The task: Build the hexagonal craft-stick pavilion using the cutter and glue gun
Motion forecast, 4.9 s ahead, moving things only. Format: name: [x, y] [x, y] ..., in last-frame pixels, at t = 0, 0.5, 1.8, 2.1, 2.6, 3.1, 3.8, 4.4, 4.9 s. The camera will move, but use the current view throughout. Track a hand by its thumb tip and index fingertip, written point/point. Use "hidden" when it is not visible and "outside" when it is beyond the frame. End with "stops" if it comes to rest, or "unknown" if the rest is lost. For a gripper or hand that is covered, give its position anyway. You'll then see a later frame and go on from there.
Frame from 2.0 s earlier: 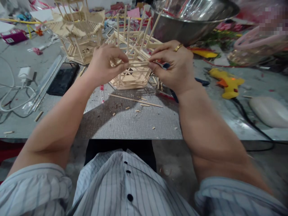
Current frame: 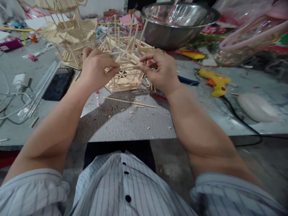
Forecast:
left hand: [120, 68]/[119, 72] [119, 75]/[119, 68] [119, 67]/[122, 74] [118, 68]/[120, 73] [119, 74]/[121, 74] [121, 71]/[119, 75] [122, 73]/[124, 72] [121, 70]/[122, 73] [122, 68]/[122, 73]
right hand: [136, 68]/[136, 63] [137, 67]/[136, 68] [140, 66]/[136, 68] [139, 66]/[134, 68] [139, 66]/[134, 68] [139, 67]/[134, 67] [138, 65]/[132, 68] stops

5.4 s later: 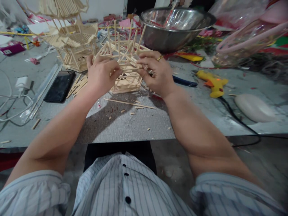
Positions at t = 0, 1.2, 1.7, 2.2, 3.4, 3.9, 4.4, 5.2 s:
dark blue hand cutter: [178, 80] [178, 80] [159, 79] [195, 31] [171, 59] [141, 72] [136, 77] [147, 89]
short wooden stick: [128, 70] [130, 57] [127, 58] [145, 86] [131, 83] [145, 91] [142, 89] [144, 92]
left hand: [123, 70]/[119, 74] [122, 66]/[124, 69] [122, 66]/[120, 73] [142, 86]/[138, 93] [125, 79]/[126, 91] [142, 95]/[139, 102] [142, 91]/[137, 103] [140, 96]/[135, 105]
right hand: [137, 70]/[134, 67] [156, 50]/[155, 57] [172, 82]/[171, 82] [199, 62]/[200, 57] [153, 84]/[130, 78] [131, 91]/[142, 68] [128, 93]/[143, 62] [141, 114]/[132, 110]

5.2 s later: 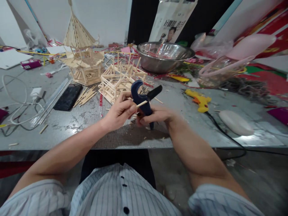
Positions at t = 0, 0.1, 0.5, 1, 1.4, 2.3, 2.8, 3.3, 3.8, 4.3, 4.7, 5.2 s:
dark blue hand cutter: [144, 102] [141, 105] [142, 91] [142, 91] [138, 95] stops
short wooden stick: [141, 104] [140, 102] [123, 87] [126, 89] [128, 93] stops
left hand: [138, 108]/[134, 115] [135, 107]/[133, 113] [122, 94]/[124, 98] [123, 94]/[125, 94] [124, 97]/[127, 97] stops
right hand: [140, 123]/[132, 120] [138, 125]/[127, 118] [137, 114]/[126, 99] [143, 102]/[142, 88] [141, 104]/[139, 89] stops

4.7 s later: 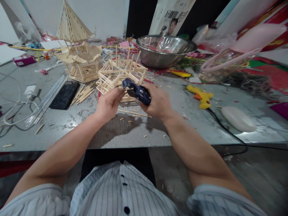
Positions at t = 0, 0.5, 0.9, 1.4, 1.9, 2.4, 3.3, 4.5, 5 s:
dark blue hand cutter: [137, 91] [137, 91] [137, 91] [137, 91] [137, 91] [137, 91] [137, 92] [159, 83] [167, 92]
short wooden stick: [128, 89] [128, 90] [128, 90] [128, 89] [128, 89] [128, 89] [127, 89] [120, 80] [126, 79]
left hand: [123, 95]/[127, 94] [124, 95]/[127, 94] [123, 95]/[127, 95] [124, 95]/[126, 95] [123, 95]/[126, 97] [123, 96]/[127, 95] [123, 95]/[126, 97] [119, 83]/[116, 85] [128, 80]/[123, 82]
right hand: [140, 102]/[137, 87] [140, 102]/[136, 87] [140, 102]/[137, 87] [140, 102]/[137, 86] [140, 102]/[137, 87] [141, 102]/[137, 86] [140, 103]/[137, 92] [149, 89]/[162, 87] [148, 78]/[148, 75]

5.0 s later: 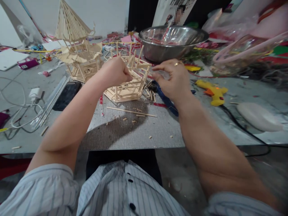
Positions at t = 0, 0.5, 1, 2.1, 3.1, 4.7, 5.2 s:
short wooden stick: [127, 77] [133, 76] [129, 81] stops
left hand: [130, 79]/[125, 81] [130, 74]/[121, 78] [119, 85]/[118, 83] [120, 81]/[119, 84] [121, 82]/[119, 85] [126, 85]/[122, 83] unknown
right hand: [152, 75]/[152, 72] [135, 79]/[131, 78] [138, 79]/[131, 78] [137, 82]/[135, 82] stops

